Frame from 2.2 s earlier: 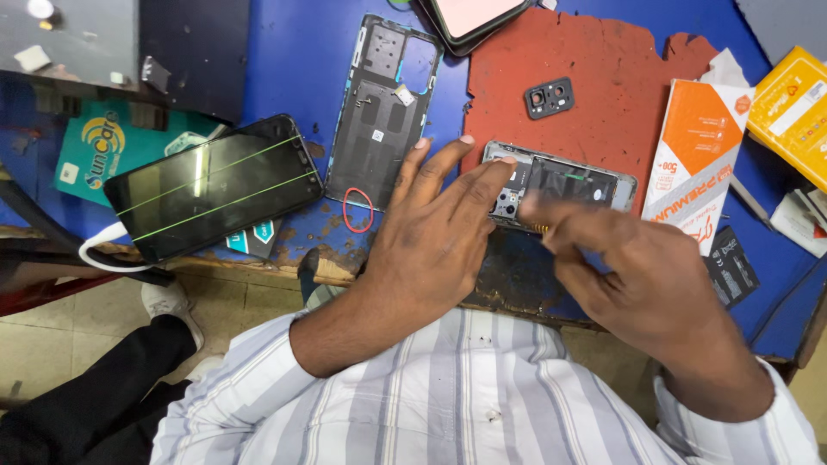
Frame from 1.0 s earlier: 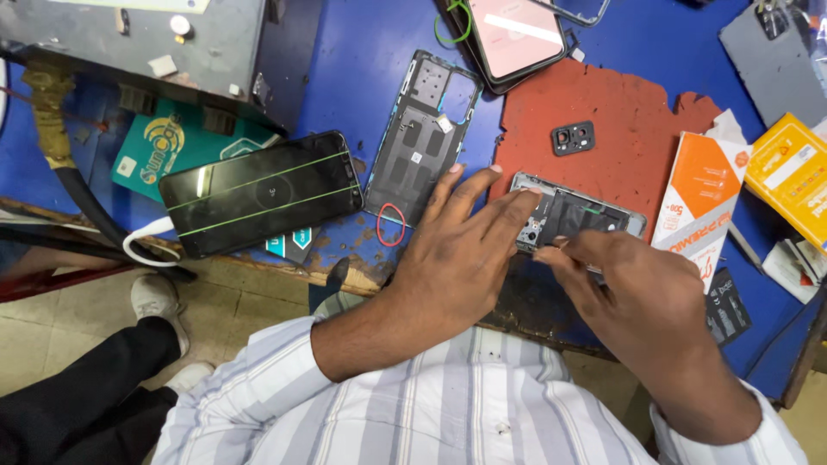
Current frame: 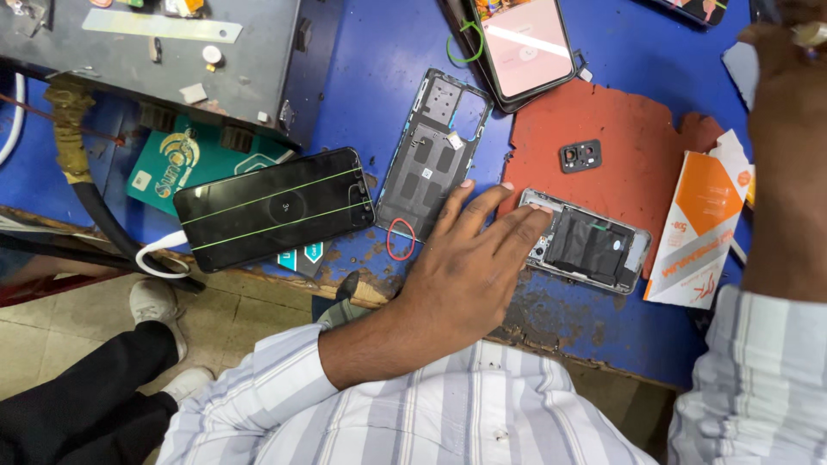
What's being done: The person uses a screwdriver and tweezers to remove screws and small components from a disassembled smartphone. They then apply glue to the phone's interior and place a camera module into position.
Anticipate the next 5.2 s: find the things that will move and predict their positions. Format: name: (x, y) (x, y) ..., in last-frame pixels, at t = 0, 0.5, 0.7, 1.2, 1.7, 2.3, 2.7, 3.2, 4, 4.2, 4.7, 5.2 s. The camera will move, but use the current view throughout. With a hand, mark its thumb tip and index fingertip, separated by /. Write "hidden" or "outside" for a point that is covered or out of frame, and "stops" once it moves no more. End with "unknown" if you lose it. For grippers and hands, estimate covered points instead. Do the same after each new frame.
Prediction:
gold precision screwdriver: (809, 36) (683, 52) (602, 80) (638, 64) (540, 101) (556, 118) (642, 259) (628, 279) (622, 283) (618, 274) (569, 266) (565, 257)
left hand: (514, 262)/(540, 212) (518, 267)/(545, 213) (518, 269)/(544, 213) (519, 265)/(545, 210) (520, 293)/(534, 270) (497, 263)/(506, 250) (515, 258)/(507, 225) (529, 266)/(525, 247) (527, 267)/(524, 259) (532, 282)/(539, 232) (515, 259)/(534, 186) (508, 257)/(526, 175)
right hand: (716, 74)/(734, 37) (682, 48)/(655, 29) (611, 64)/(580, 45) (647, 47)/(612, 25) (519, 111)/(548, 85) (534, 137)/(593, 96) (620, 263)/(695, 263) (607, 277)/(682, 285) (594, 278)/(660, 267) (596, 272)/(664, 263) (555, 269)/(591, 270) (533, 258)/(558, 250)

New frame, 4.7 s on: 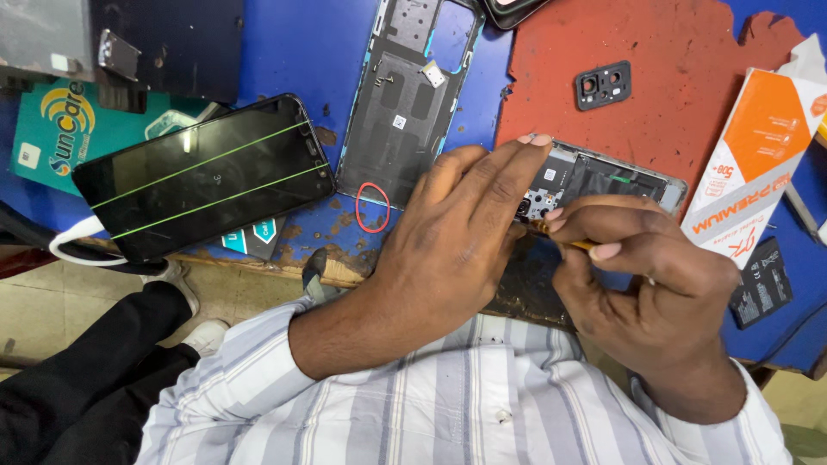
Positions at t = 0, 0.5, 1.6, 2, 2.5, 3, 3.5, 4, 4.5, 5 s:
gold precision screwdriver: (581, 243) (577, 231) (582, 220) (628, 154) (720, 21) outside (627, 109) (646, 224) (641, 230) (641, 239)
left hand: (513, 229)/(538, 139) (505, 228)/(527, 125) (493, 226)/(521, 116) (519, 233)/(522, 113) (507, 271)/(529, 239) (507, 271)/(516, 248) (472, 210)/(464, 182) (524, 227)/(516, 211) (522, 222)/(517, 212) (520, 220)/(514, 206)
right hand: (563, 245)/(610, 253) (535, 230)/(568, 221) (542, 215)/(564, 191) outside outside outside (632, 125)/(703, 104) (652, 226)/(725, 234) (646, 227)/(722, 242) (625, 239)/(716, 237)

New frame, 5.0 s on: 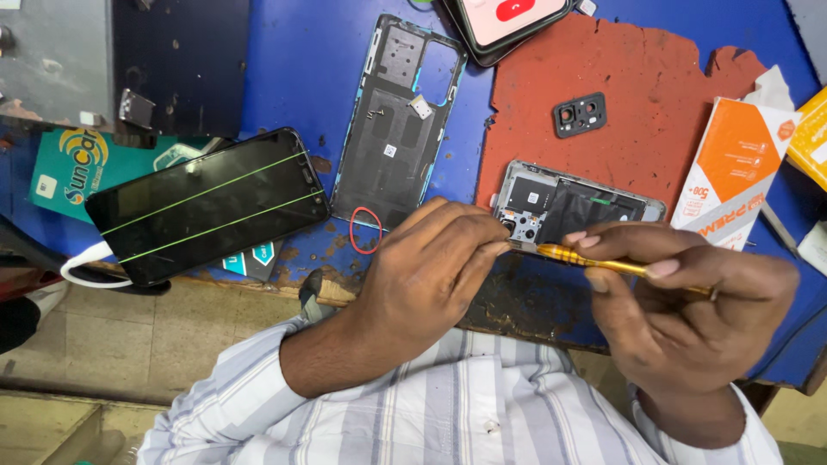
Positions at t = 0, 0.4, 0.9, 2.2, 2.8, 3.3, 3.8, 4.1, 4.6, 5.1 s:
gold precision screwdriver: (614, 265) (637, 221) (596, 193) (593, 180) (619, 193) (647, 207) (611, 282) (623, 286) (618, 288) (592, 286)
disassembled smartphone body: (580, 212) (580, 212) (573, 216) (572, 216) (548, 210) (578, 217) stops
left hand: (503, 247)/(496, 234) (507, 258)/(508, 252) (502, 263)/(510, 250) (493, 268)/(506, 250) (490, 271)/(514, 239) (503, 261)/(507, 247) (508, 264)/(504, 251) (507, 259)/(499, 251) (508, 260)/(497, 248) (503, 256)/(499, 249)
right hand: (600, 265)/(679, 264) (622, 222)/(690, 222) (579, 194)/(623, 188) (544, 179)/(596, 154) (526, 196)/(546, 178) (602, 209)/(691, 172) (580, 281)/(672, 283) (594, 281)/(689, 286) (576, 284)/(666, 285) (554, 280)/(613, 288)

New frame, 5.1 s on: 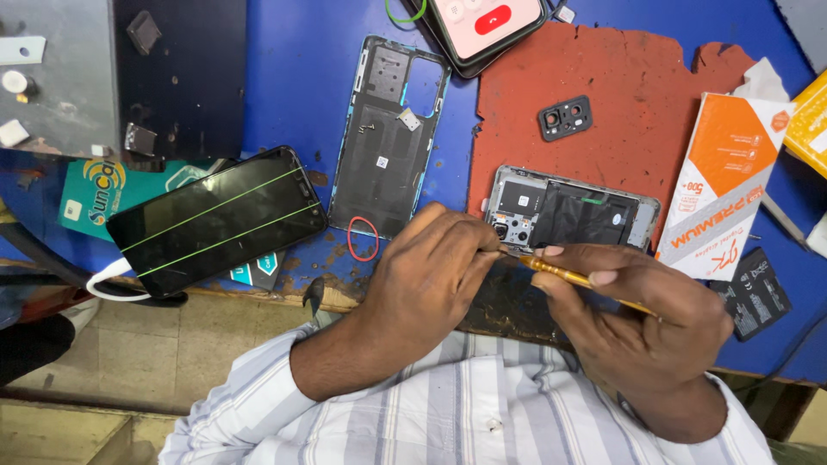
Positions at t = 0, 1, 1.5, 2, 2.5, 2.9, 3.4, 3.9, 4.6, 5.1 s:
gold precision screwdriver: (581, 280) (802, 279) (688, 263) (672, 257) (710, 226) (703, 226) (708, 235) (711, 245) (684, 245) (672, 241)
disassembled smartphone body: (571, 214) (566, 219) (531, 215) (530, 213) (528, 210) (528, 211) (525, 211) (525, 211) (533, 209) (535, 209)
left hand: (494, 254)/(489, 247) (558, 266)/(595, 184) (564, 260)/(578, 228) (553, 259)/(568, 229) (557, 254)/(571, 229) (558, 257)/(574, 229) (557, 256)/(571, 230) (554, 256)/(571, 229) (550, 265)/(562, 241) (543, 266)/(558, 239)
right hand: (546, 276)/(600, 280) (759, 267)/outside (663, 257)/(716, 266) (647, 252)/(693, 254) (677, 227)/(755, 213) (672, 230)/(752, 209) (673, 227)/(749, 236) (674, 237)/(752, 245) (635, 236)/(680, 224) (635, 239)/(684, 224)

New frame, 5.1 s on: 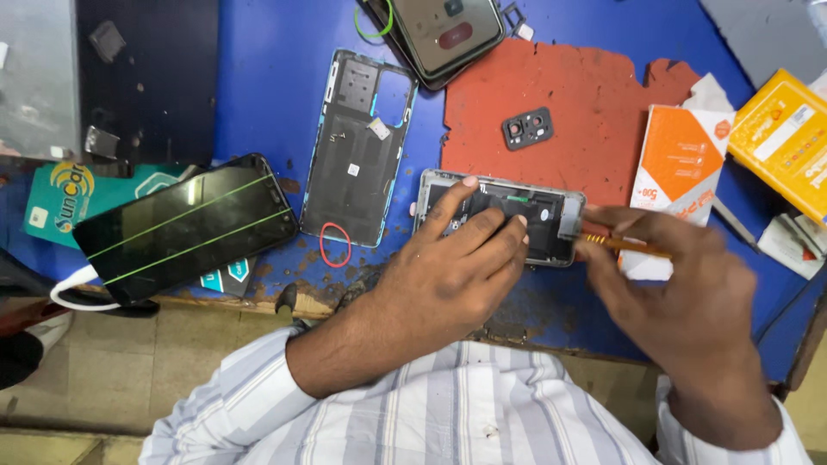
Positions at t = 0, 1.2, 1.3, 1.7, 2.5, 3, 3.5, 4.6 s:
gold precision screwdriver: (618, 244) (622, 251) (591, 250) (671, 202) (383, 92) (420, 89) (568, 229) (565, 257)
left hand: (502, 271)/(515, 244) (499, 274)/(513, 247) (497, 273)/(513, 248) (499, 296)/(508, 274) (452, 344)/(409, 318) (425, 288)/(408, 252) (442, 273)/(426, 226) (460, 272)/(450, 261)
right hand: (586, 243)/(627, 228) (587, 251)/(629, 229) (592, 262)/(610, 244) (632, 208)/(662, 180) (364, 107)/(391, 62) (398, 105)/(443, 59) (556, 232)/(614, 218) (539, 256)/(605, 246)

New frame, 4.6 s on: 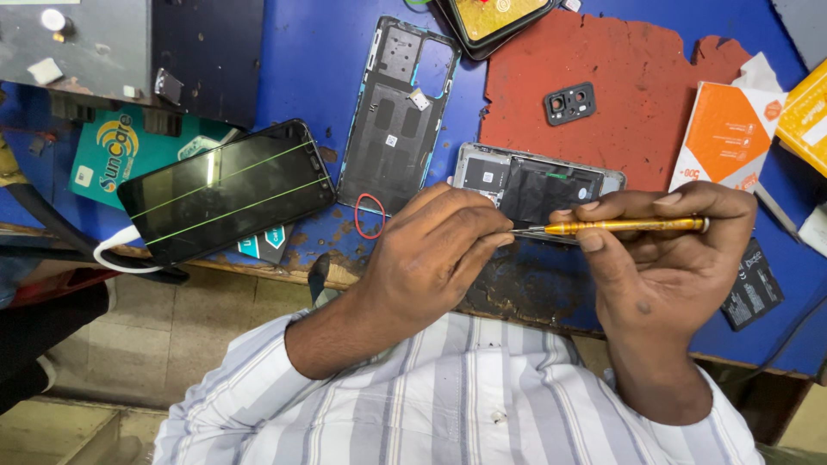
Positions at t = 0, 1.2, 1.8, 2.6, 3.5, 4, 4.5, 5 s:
gold precision screwdriver: (618, 226) (708, 197) (705, 193) (713, 180) (688, 277) (639, 276) (628, 278) (622, 273)
disassembled smartphone body: (539, 194) (524, 200) (523, 201) (524, 200) (531, 201) (535, 199) stops
left hand: (508, 239)/(499, 227) (514, 249)/(519, 243) (513, 252)/(519, 244) (520, 251)/(522, 243) (527, 259)/(528, 251) (523, 258)/(521, 251) (523, 257)/(519, 245) (529, 259)/(524, 244)
right hand: (590, 225)/(662, 216) (683, 193)/(747, 188) (666, 197)/(717, 179) (660, 171)/(739, 153) (651, 270)/(748, 265) (599, 272)/(679, 268) (586, 277)/(669, 268) (584, 270)/(667, 265)

